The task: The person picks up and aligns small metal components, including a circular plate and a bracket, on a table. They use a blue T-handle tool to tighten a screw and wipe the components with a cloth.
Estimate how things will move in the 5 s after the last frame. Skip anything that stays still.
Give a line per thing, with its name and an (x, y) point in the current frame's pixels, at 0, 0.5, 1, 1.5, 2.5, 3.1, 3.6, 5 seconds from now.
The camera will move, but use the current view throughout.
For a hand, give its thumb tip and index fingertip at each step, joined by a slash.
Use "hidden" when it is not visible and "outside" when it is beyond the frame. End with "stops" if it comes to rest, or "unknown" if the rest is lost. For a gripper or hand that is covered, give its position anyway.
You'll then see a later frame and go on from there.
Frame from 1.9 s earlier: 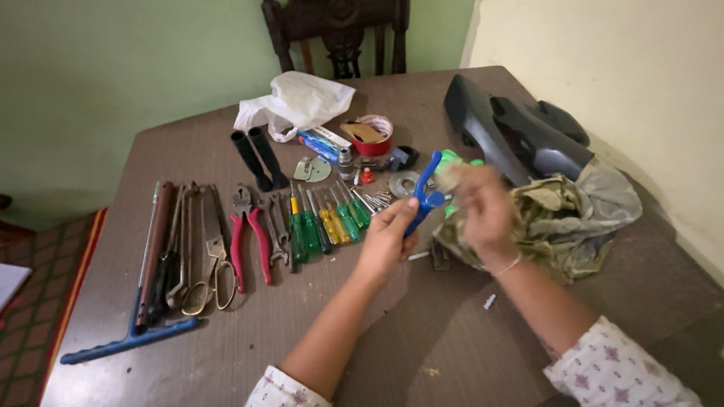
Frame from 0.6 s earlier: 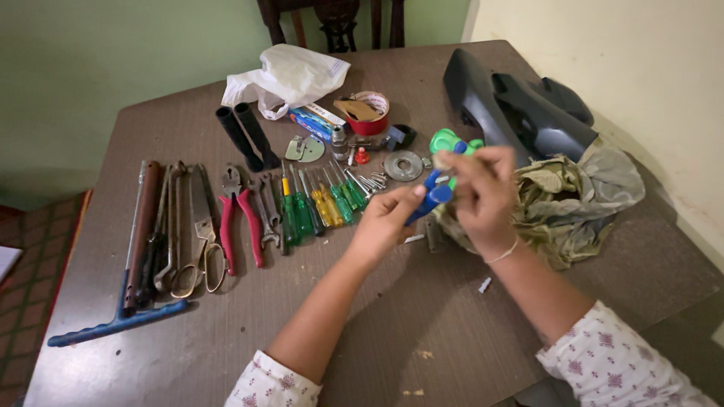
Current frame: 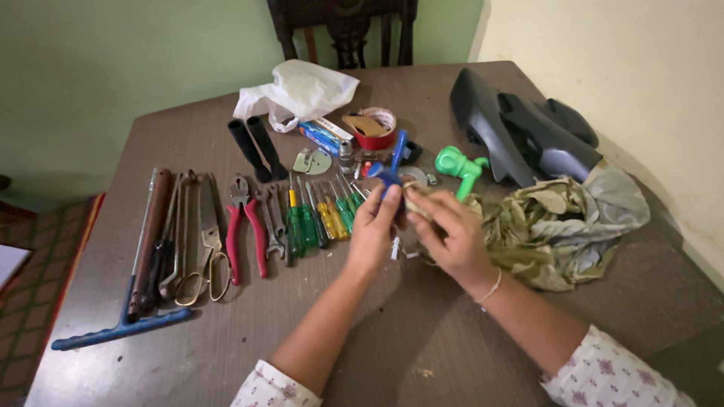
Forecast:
blue plastic tap: (393, 175) (373, 177) (392, 202) (386, 197) (405, 200) (417, 204) (382, 186) (429, 193)
olive and grey cloth rag: (549, 228) (544, 229) (540, 230) (528, 233) (544, 228) (548, 216) (542, 225) (540, 228)
left hand: (397, 189)/(408, 192) (369, 180)/(387, 180) (379, 185)/(399, 200) (374, 187)/(389, 199) (408, 192)/(416, 190) (431, 207)/(413, 202) (378, 188)/(401, 179) (400, 190)/(439, 184)
right hand: (412, 218)/(411, 192) (399, 241)/(389, 228) (417, 211)/(406, 194) (397, 248)/(386, 236) (425, 213)/(416, 193) (485, 155)/(479, 152) (400, 232)/(396, 204) (427, 205)/(425, 195)

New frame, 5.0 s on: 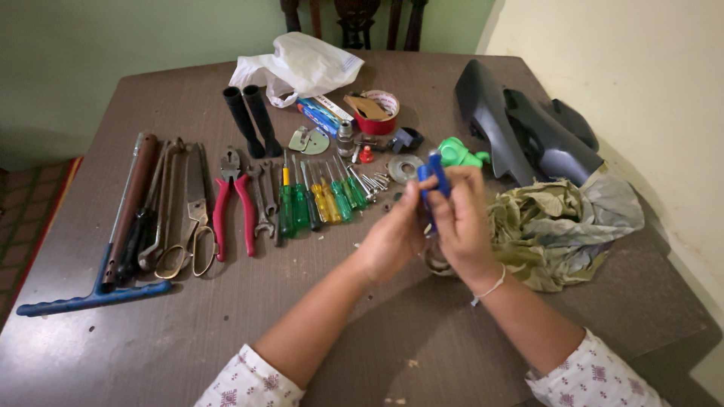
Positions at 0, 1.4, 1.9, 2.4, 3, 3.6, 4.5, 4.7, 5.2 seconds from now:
blue plastic tap: (433, 184) (403, 198) (401, 185) (400, 184) (427, 202) (405, 190) (425, 198) (404, 192) (378, 166)
left hand: (404, 179)/(443, 176) (417, 196)/(415, 174) (392, 185)/(400, 170) (411, 204)/(409, 181) (441, 217)/(427, 187) (415, 193)/(414, 186) (426, 205)/(429, 202) (397, 183)/(409, 183) (366, 172)/(402, 155)
right hand: (431, 197)/(429, 186) (445, 204)/(423, 175) (423, 209)/(407, 181) (450, 208)/(430, 175) (474, 178)/(460, 153) (440, 201)/(420, 176) (508, 148)/(498, 140) (473, 164)/(474, 145) (395, 230)/(385, 185)

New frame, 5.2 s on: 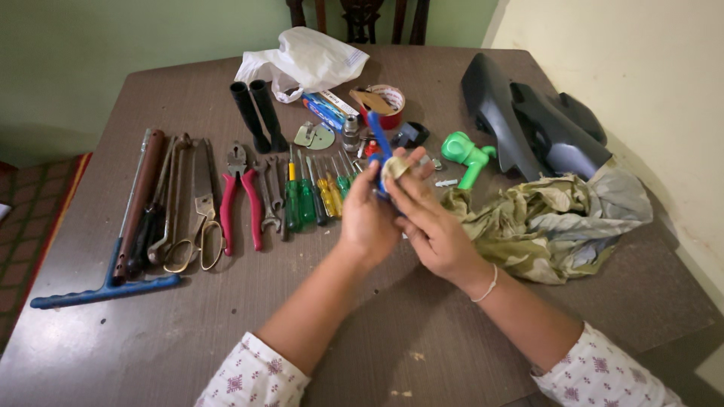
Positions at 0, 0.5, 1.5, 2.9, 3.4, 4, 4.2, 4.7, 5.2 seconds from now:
blue plastic tap: (384, 161) (386, 176) (441, 178) (415, 151) (425, 171) (413, 154) (427, 171) (421, 159) (415, 165)
left hand: (372, 166)/(408, 149) (368, 159)/(420, 142) (420, 183)/(423, 154) (392, 164)/(405, 151) (410, 175)/(421, 162) (389, 166)/(400, 153) (411, 174)/(420, 160) (405, 165)/(415, 152) (410, 168)/(418, 153)
right hand: (400, 223)/(391, 178) (404, 223)/(410, 208) (484, 163)/(482, 172) (436, 196)/(410, 182) (460, 174)/(448, 139) (439, 194)/(415, 181) (468, 164)/(454, 148) (441, 197)/(429, 185) (420, 202)/(423, 162)

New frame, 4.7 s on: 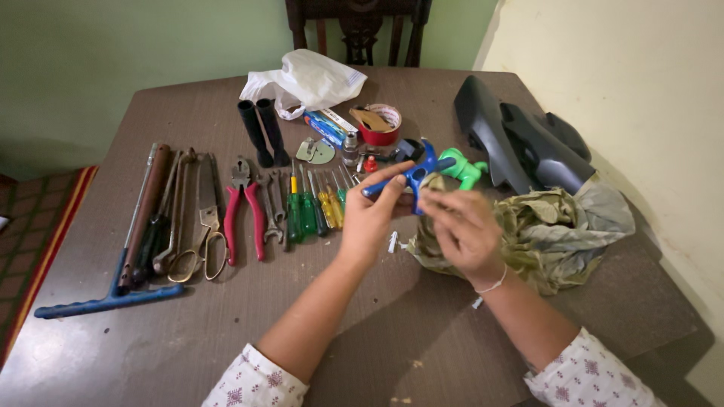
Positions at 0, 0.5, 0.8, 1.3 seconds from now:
right hand: (434, 210)/(424, 198) (415, 214)/(417, 176) (424, 210)/(415, 199) (442, 195)/(441, 168)

